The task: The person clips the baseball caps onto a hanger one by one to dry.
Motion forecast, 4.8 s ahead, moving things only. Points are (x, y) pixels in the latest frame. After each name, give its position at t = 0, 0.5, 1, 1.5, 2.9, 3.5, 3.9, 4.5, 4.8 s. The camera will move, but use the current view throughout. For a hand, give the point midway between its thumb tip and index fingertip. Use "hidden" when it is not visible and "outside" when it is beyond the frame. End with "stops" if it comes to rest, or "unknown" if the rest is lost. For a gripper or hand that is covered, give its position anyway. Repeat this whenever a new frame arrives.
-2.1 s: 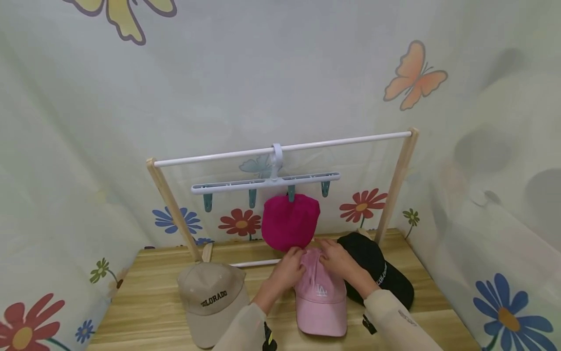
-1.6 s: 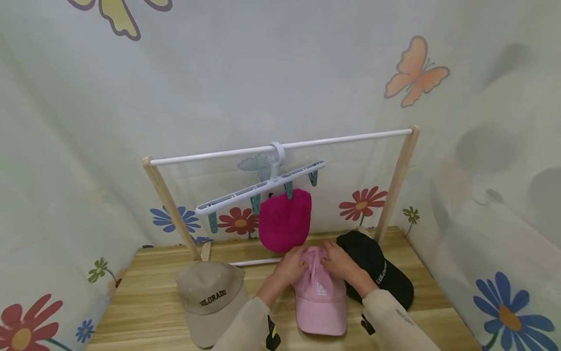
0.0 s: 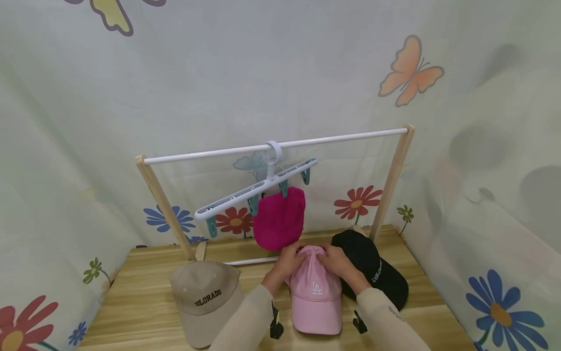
light pink LA baseball cap: (316, 290) (315, 291) (316, 296) (315, 299) (313, 301) (311, 293) (306, 286) (301, 284) (297, 283)
right hand: (321, 248) (322, 249) (322, 252) (320, 254) (316, 257) (315, 252) (310, 247) (305, 246) (303, 245)

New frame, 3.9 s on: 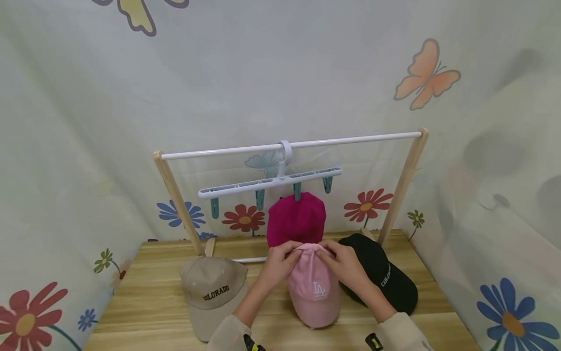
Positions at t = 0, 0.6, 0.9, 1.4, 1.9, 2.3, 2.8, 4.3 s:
light pink LA baseball cap: (314, 286) (308, 284) (305, 282) (299, 282) (296, 279) (293, 277) (286, 275) (280, 273)
left hand: (307, 246) (301, 243) (298, 242) (294, 242) (291, 241) (288, 240) (283, 238) (277, 236)
right hand: (319, 248) (314, 246) (312, 246) (307, 246) (305, 246) (301, 245) (296, 245) (288, 241)

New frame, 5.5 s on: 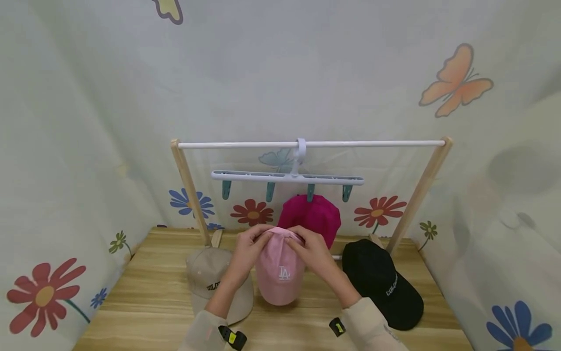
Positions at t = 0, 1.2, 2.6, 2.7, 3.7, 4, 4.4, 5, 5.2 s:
light pink LA baseball cap: (280, 267) (274, 264) (273, 257) (273, 257) (267, 251) (267, 251) (269, 252) stops
left hand: (278, 228) (273, 225) (271, 218) (271, 217) (266, 211) (267, 211) (268, 204) (277, 189) (280, 187)
right hand: (288, 236) (284, 233) (283, 224) (282, 223) (278, 217) stops

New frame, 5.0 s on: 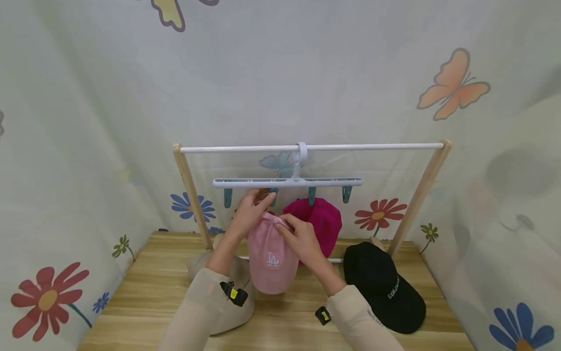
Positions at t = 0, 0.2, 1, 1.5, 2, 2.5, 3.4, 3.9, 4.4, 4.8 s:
right hand: (280, 222) (280, 222) (283, 223) (283, 221) (283, 219) (283, 216) stops

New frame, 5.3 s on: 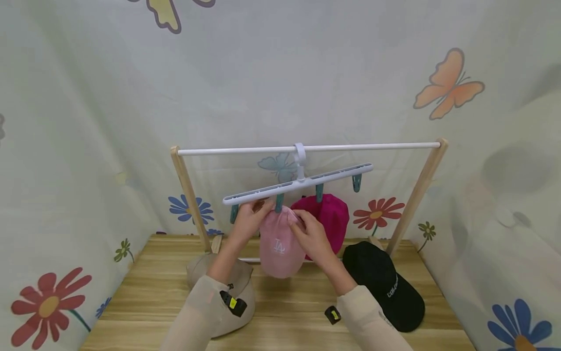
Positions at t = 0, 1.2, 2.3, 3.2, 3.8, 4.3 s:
left hand: (278, 198) (262, 218) (255, 250) (274, 283) (284, 285) (287, 283)
right hand: (293, 216) (311, 230) (315, 251) (312, 270) (318, 274) (324, 270)

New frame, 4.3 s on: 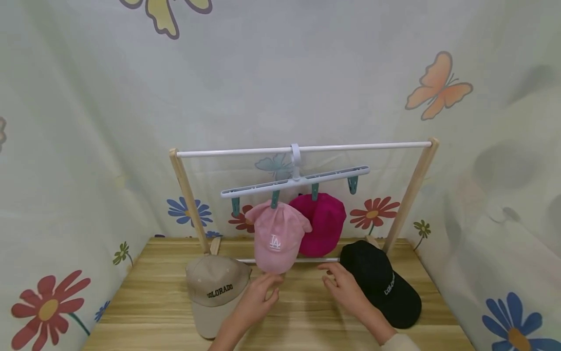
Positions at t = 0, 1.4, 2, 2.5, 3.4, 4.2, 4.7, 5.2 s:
left hand: (286, 282) (299, 282) (306, 280) (312, 283) (324, 278) (338, 274) (344, 269) (347, 268)
right hand: (322, 269) (339, 257) (343, 254) (353, 251) (365, 250) stops

